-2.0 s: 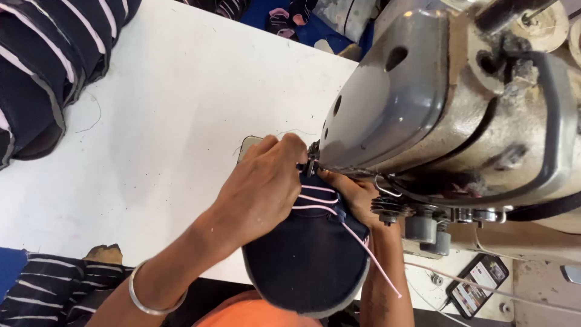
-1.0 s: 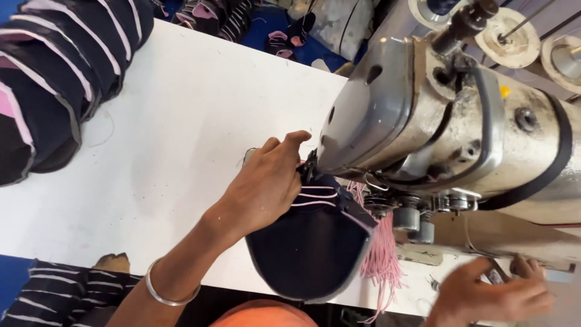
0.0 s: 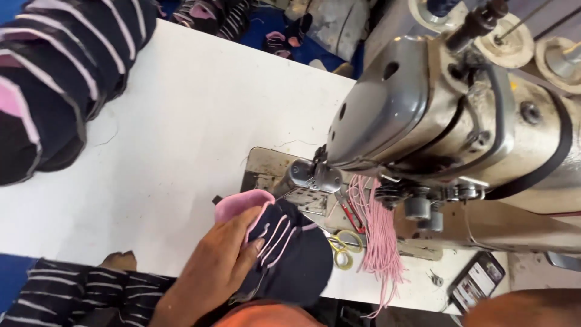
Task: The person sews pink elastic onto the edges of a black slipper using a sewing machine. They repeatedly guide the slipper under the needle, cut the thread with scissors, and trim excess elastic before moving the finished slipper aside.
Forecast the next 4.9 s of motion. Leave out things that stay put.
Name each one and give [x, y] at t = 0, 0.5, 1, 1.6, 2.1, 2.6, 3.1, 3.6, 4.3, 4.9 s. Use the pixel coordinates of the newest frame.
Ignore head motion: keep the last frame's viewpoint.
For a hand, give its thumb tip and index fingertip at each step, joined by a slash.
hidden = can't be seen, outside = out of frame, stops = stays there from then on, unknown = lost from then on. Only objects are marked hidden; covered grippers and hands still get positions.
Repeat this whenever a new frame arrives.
navy slipper upper with pink lining: [277, 250] [185, 259] [185, 242] [143, 269] hidden hidden hidden hidden hidden hidden
navy slipper upper with pink lining: hidden hidden hidden hidden hidden [113, 193] [178, 224] [178, 224] [183, 212] [178, 207]
scissors with brass handles: [332, 240] [332, 240] [303, 240] [224, 258] [315, 241] [301, 249] stops
pink elastic lace: hidden hidden hidden hidden hidden hidden hidden [226, 284] [203, 247] [221, 278]
stack of nested slipper uppers: [64, 82] [64, 82] [64, 82] [64, 82] [73, 71] [65, 95] stops
left hand: [263, 249]/[263, 216] [171, 266]/[177, 234] [162, 253]/[153, 236] [137, 253]/[136, 233] [89, 193]/[55, 156] [129, 261]/[136, 236] [232, 251]/[239, 250] [168, 212]/[193, 212] [194, 211]/[198, 207] [195, 231]/[196, 229]

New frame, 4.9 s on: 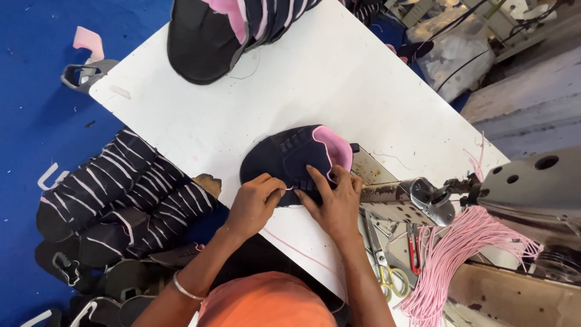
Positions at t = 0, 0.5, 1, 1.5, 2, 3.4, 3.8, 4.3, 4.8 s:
navy slipper upper with pink lining: [295, 163] [294, 164] [294, 163] [297, 168] [286, 201] [294, 190] [292, 189] stops
pink elastic lace: [286, 243] [291, 247] [299, 245] [305, 243] [285, 212] [290, 202] [279, 185] [285, 187] [287, 181]
left hand: [282, 191]/[283, 189] [294, 191]/[294, 185] [295, 192]/[298, 186] [302, 194]/[302, 191] [259, 167]/[264, 164] [292, 165]/[290, 163] [293, 213]/[294, 208] [295, 218]/[295, 211] [299, 222]/[306, 213]
right hand: [298, 193]/[311, 166] [301, 195]/[311, 167] [314, 189]/[314, 161] [314, 204]/[317, 172] [287, 196]/[287, 162] [301, 227]/[307, 202] [301, 223]/[310, 204] [304, 222]/[309, 201] [314, 220]/[319, 189]

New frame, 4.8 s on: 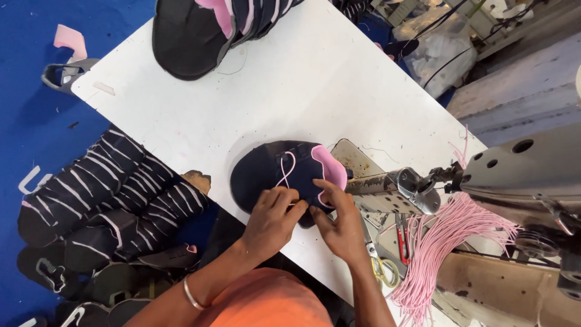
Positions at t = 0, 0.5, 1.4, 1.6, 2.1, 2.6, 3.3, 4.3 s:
navy slipper upper with pink lining: [289, 177] [291, 181] [288, 183] [290, 184] [292, 187] [290, 178] [326, 257] [348, 278]
pink elastic lace: [285, 174] [285, 190] [290, 190] [291, 191] [291, 193] [292, 196] [340, 256] [360, 281]
left hand: [297, 215]/[305, 206] [282, 148]/[283, 139] [289, 156]/[289, 153] [288, 158]/[288, 156] [296, 157]/[293, 150] [301, 151]/[300, 148] [308, 176]/[310, 175] [348, 259]/[355, 252]
right hand: [312, 213]/[317, 182] [311, 194]/[320, 163] [295, 175]/[301, 146] [294, 175]/[302, 146] [293, 175]/[302, 142] [307, 191]/[322, 170] [350, 243]/[345, 224] [362, 267]/[356, 248]

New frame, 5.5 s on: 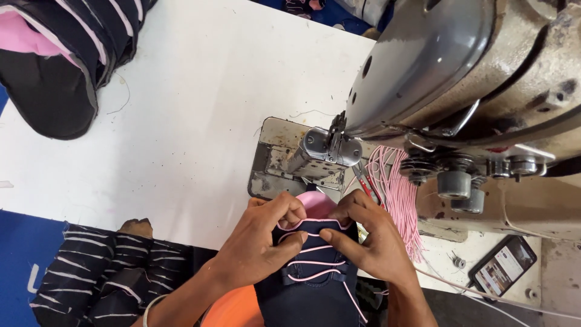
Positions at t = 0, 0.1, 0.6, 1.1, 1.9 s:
navy slipper upper with pink lining: [310, 263] [310, 263] [318, 242] [345, 200] [339, 204]
pink elastic lace: [313, 262] [313, 260] [320, 231] [356, 169] [348, 175]
left hand: [305, 236]/[298, 220] [304, 235]/[297, 219] [307, 202]/[302, 194] [327, 137]/[330, 123] [316, 140]/[323, 125]
right hand: [325, 238]/[333, 222] [324, 238]/[332, 221] [328, 203]/[354, 179] [347, 145]/[356, 131] [549, 245]/[578, 246]

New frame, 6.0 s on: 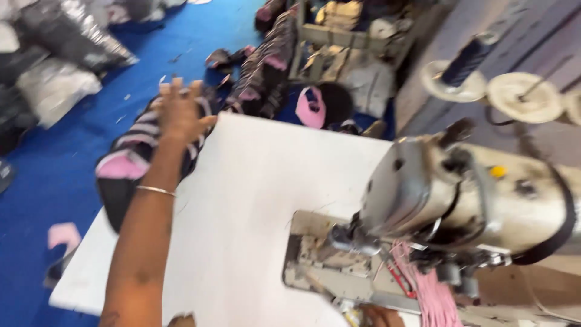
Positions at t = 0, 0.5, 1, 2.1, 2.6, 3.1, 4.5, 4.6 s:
navy slipper upper with pink lining: hidden hidden hidden hidden [255, 254] [240, 240] [246, 245] [244, 247]
scissors with brass handles: hidden [332, 307] [385, 260] stops
stack of nested slipper uppers: [150, 150] [153, 170] hidden [159, 182] [163, 172] stops
left hand: [217, 121]/[197, 83] [201, 133]/[167, 109] unknown

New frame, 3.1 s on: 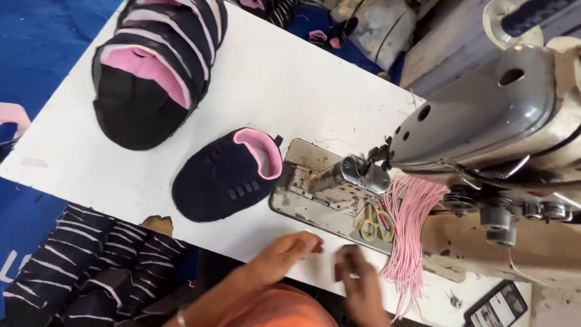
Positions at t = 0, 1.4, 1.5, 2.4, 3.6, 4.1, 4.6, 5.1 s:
navy slipper upper with pink lining: [229, 174] [235, 180] [233, 182] [232, 181] [292, 240] [282, 241] [288, 236] [289, 238]
pink elastic lace: hidden [239, 247] [242, 246] [245, 257] [291, 257] [282, 259] [287, 259] [291, 261]
left hand: [306, 235]/[316, 244] [223, 212]/[224, 206] [221, 212]/[221, 207] [217, 208]/[216, 208] [270, 214]/[271, 214] [252, 224]/[253, 221] [276, 223]/[277, 218] [282, 219]/[284, 211]
right hand: [348, 258]/[345, 257] [243, 209]/[246, 180] [241, 208]/[244, 181] [240, 210]/[242, 179] [308, 272]/[310, 240] [287, 240]/[280, 213] [291, 237]/[285, 211] [298, 233]/[299, 205]

